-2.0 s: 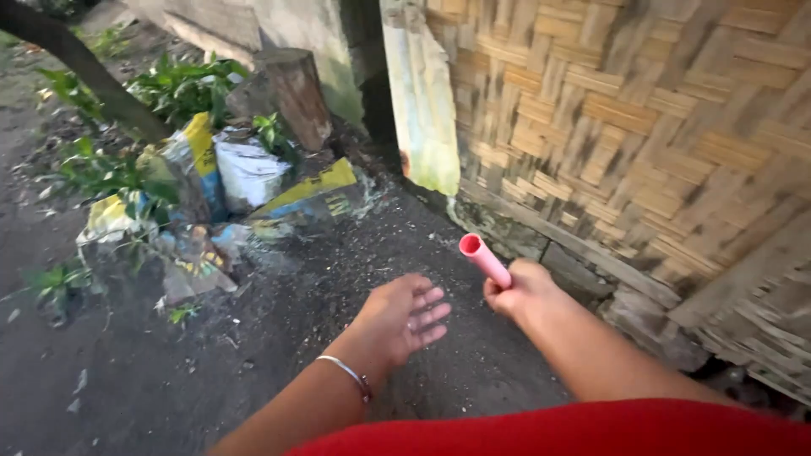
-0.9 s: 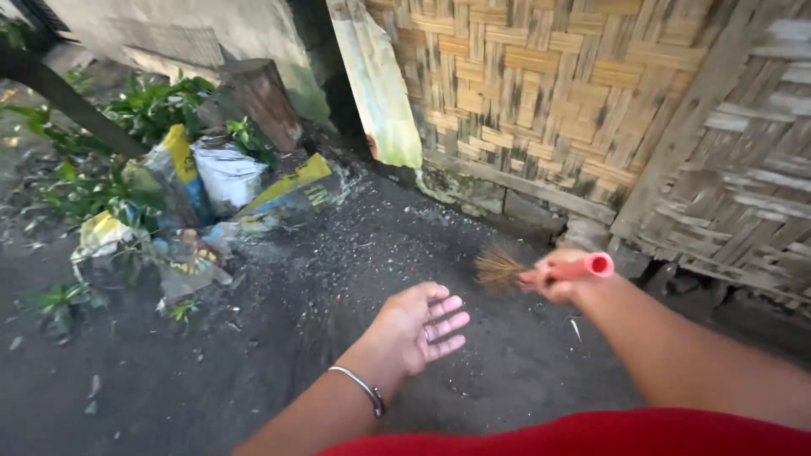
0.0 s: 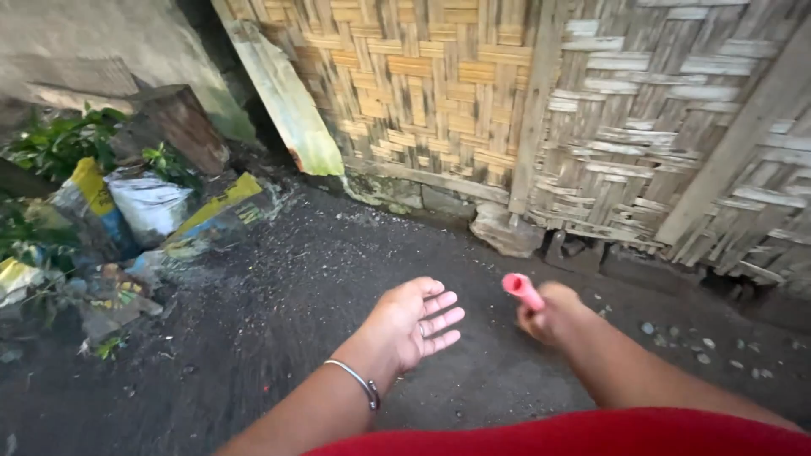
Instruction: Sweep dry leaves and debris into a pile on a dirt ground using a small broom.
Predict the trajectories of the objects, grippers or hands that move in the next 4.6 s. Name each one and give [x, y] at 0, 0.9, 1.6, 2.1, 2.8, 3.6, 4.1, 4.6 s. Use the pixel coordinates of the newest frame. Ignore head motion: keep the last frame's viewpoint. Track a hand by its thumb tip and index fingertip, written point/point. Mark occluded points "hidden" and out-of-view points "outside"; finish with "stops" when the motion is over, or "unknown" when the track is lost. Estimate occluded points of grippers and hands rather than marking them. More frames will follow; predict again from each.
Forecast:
small stick broom with pink handle: [531, 298] [593, 329] [629, 341] [670, 437] outside outside outside outside
left hand: [436, 286]/[443, 289] [518, 286]/[525, 291] [551, 354]/[560, 357] [581, 443]/[591, 443] outside outside outside outside
right hand: [534, 291]/[528, 291] [613, 318]/[613, 314] [635, 334]/[631, 329] [653, 418]/[638, 410] outside outside outside [721, 443]/outside

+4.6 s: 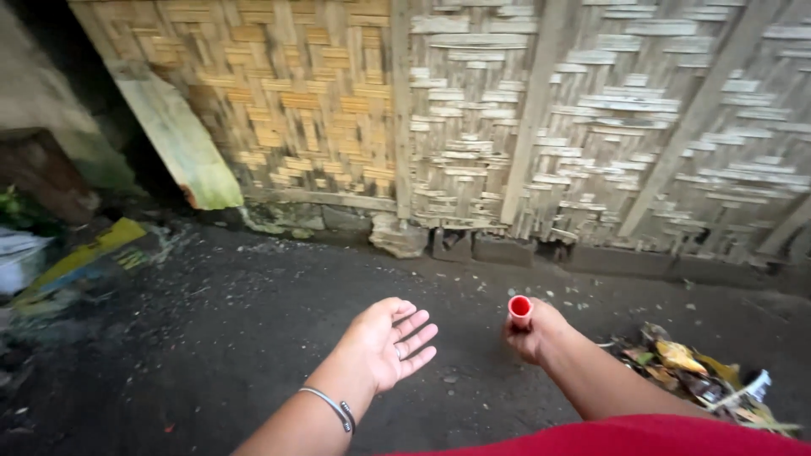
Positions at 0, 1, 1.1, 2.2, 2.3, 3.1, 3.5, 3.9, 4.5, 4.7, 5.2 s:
small stick broom with pink handle: [521, 317] [348, 285] [338, 291] [321, 260] [313, 256] [277, 267] [319, 268] [182, 264] [213, 293] [175, 271] [201, 257]
left hand: [406, 306]/[412, 309] [315, 261]/[329, 267] [295, 272]/[307, 274] [278, 260]/[286, 265] [281, 257]/[290, 261] [163, 260]/[174, 263] [172, 251]/[185, 255] [170, 252]/[187, 262] [196, 273]/[191, 271] [188, 272]/[192, 271] [224, 260]/[220, 262]
right hand: [519, 300]/[522, 303] [326, 289]/[330, 295] [316, 288]/[321, 288] [332, 256]/[332, 260] [330, 255]/[328, 253] [284, 280]/[285, 279] [321, 277]/[323, 275] [193, 269]/[192, 273] [223, 294]/[227, 296] [180, 285]/[180, 286] [221, 274]/[218, 280]

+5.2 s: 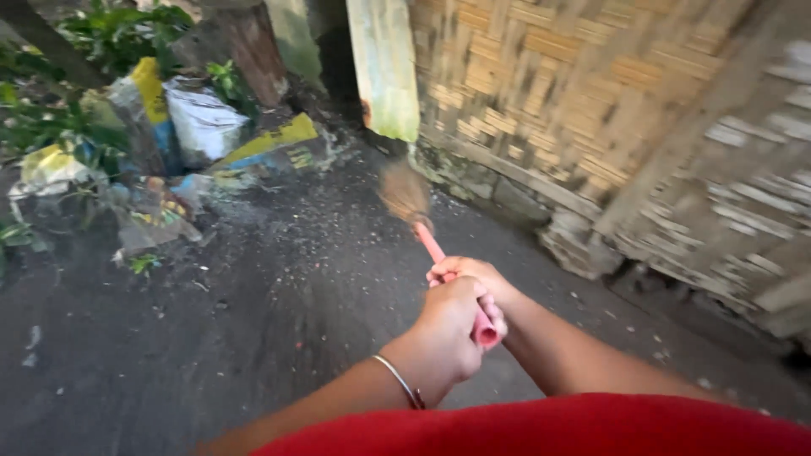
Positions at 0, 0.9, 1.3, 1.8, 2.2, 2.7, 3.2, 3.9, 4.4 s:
small stick broom with pink handle: [435, 252] [392, 355] [294, 261] [340, 304] [300, 232] [413, 258] [474, 257] [642, 313] [649, 309]
left hand: [484, 289]/[478, 289] [381, 344]/[384, 344] [319, 302]/[316, 307] [330, 298]/[324, 299] [317, 267]/[312, 273] [385, 266]/[375, 265] [509, 278]/[515, 284] [657, 312]/[656, 308] [667, 301]/[665, 299]
right hand: [435, 268]/[433, 276] [367, 342]/[356, 359] [291, 286]/[292, 300] [327, 296]/[320, 309] [300, 257]/[299, 274] [394, 263]/[388, 270] [483, 281]/[479, 290] [635, 304]/[621, 306] [632, 296]/[619, 298]

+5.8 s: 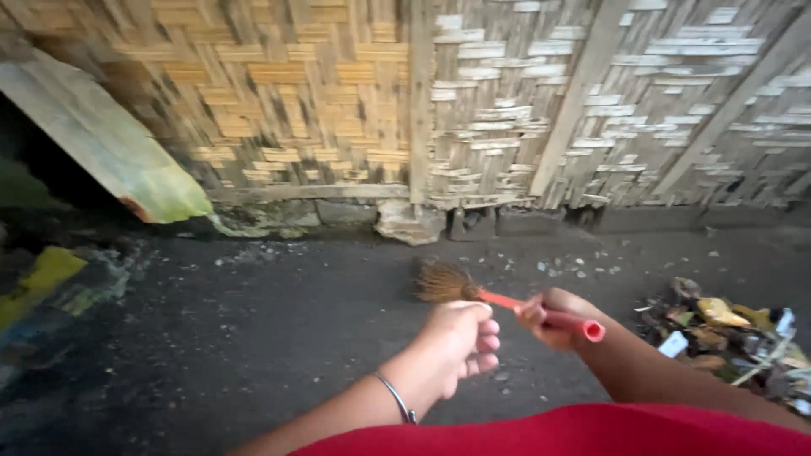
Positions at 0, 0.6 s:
small stick broom with pink handle: [504, 303] [583, 306]
left hand: [487, 310]/[492, 319] [577, 303]/[581, 302]
right hand: [521, 308]/[516, 310] [610, 307]/[597, 310]

